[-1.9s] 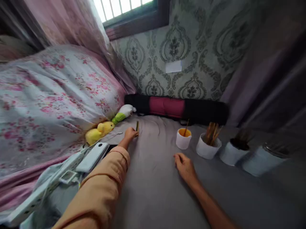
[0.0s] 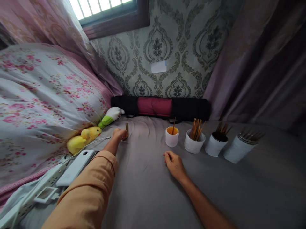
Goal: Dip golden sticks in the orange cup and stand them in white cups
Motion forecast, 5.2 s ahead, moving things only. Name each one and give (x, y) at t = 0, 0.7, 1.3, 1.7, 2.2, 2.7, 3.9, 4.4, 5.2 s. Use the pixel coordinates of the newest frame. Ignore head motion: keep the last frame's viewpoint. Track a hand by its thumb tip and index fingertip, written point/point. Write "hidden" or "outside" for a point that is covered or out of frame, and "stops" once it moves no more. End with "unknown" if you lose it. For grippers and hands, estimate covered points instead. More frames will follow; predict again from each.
slender golden stick: (127, 131) (129, 130) (132, 132) (141, 136) (150, 143) (154, 141) (165, 154) (166, 155) (170, 152)
left hand: (127, 133)/(127, 134) (132, 134)/(132, 134) (137, 139)/(137, 137) (146, 144)/(147, 143) (156, 153)/(158, 152) (157, 158)/(160, 154) (160, 165)/(166, 159) (161, 164)/(166, 161) (165, 167)/(167, 163)
right hand: (166, 154)/(163, 156) (166, 154)/(163, 157) (165, 154)/(163, 157) (165, 154)/(163, 156) (166, 153)/(163, 155) (166, 153)/(163, 153) (170, 151)/(166, 149) stops

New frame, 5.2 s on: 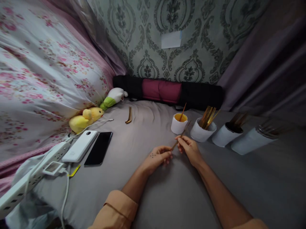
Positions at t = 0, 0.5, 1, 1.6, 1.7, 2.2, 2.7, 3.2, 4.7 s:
slender golden stick: (179, 139) (182, 136) (182, 137) (183, 137) (184, 137) (186, 136) (189, 132) (202, 106) (183, 113)
left hand: (173, 153)/(173, 150) (170, 152)/(173, 149) (170, 152)/(173, 150) (170, 152)/(172, 150) (170, 152)/(172, 150) (170, 151)/(172, 149) (167, 149)/(170, 148) (165, 147)/(168, 146) (164, 146)/(168, 145)
right hand: (179, 138)/(175, 138) (180, 139)/(176, 139) (181, 139)/(177, 138) (193, 130)/(189, 129) (195, 129)/(191, 128) (200, 123)/(195, 126) (211, 113)/(206, 117) (227, 84)/(221, 91) (190, 103)/(187, 108)

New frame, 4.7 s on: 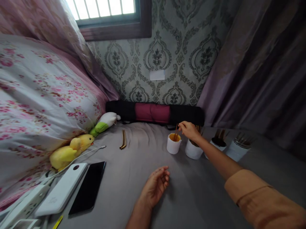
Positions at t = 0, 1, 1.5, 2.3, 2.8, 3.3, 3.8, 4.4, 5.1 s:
left hand: (164, 169)/(167, 168) (164, 168)/(167, 167) (164, 168)/(167, 167) (164, 168)/(167, 167) (164, 168)/(167, 167) (163, 169)/(165, 168) (163, 169)/(165, 168) (165, 171)/(166, 167) (146, 159)/(146, 159)
right hand: (180, 124)/(178, 128) (174, 125)/(173, 128) (175, 125)/(175, 129) (178, 127)/(177, 132) (184, 127)/(182, 130) (179, 142)/(176, 148) (172, 158)/(170, 163) (171, 160)/(170, 166) (171, 161)/(169, 166)

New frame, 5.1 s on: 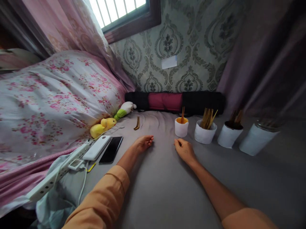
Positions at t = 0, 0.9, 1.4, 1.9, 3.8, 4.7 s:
slender golden stick: hidden (137, 123) (137, 123) (137, 123) hidden (148, 128)
left hand: (152, 137)/(153, 137) (133, 126)/(132, 126) unknown

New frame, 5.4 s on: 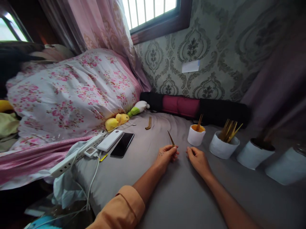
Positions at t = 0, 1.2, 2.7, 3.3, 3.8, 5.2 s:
slender golden stick: (171, 139) (177, 138) (183, 142) (184, 144) (186, 139) (193, 147)
left hand: (177, 147)/(178, 147) (181, 157)/(186, 158) (184, 164)/(189, 166) (185, 162)/(188, 163) (182, 160)/(184, 157) (184, 163)/(186, 159)
right hand: (188, 148)/(186, 153) (185, 147)/(183, 150) (181, 144)/(181, 145) (182, 143)/(181, 143) (184, 143)/(182, 143) (200, 137)/(197, 138)

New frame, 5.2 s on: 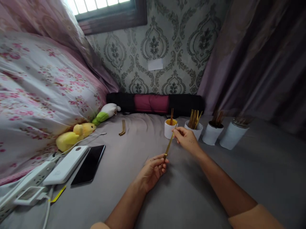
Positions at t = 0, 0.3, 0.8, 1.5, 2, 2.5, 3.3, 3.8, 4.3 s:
slender golden stick: (170, 141) (172, 142) (172, 140) (171, 133) (181, 114) (182, 110) (177, 116) (174, 116) (175, 117)
left hand: (165, 159)/(166, 155) (166, 160)/(167, 156) (165, 159)/(165, 155) (160, 154)/(162, 154) (152, 149)/(154, 149) (150, 149)/(153, 148) (151, 148)/(156, 147) stops
right hand: (174, 130)/(172, 132) (178, 125)/(176, 128) (180, 120)/(180, 123) (179, 113)/(178, 118) (192, 96)/(191, 101) (191, 92)/(189, 97) (178, 104)/(177, 107) (175, 107)/(175, 111) (176, 109)/(175, 111)

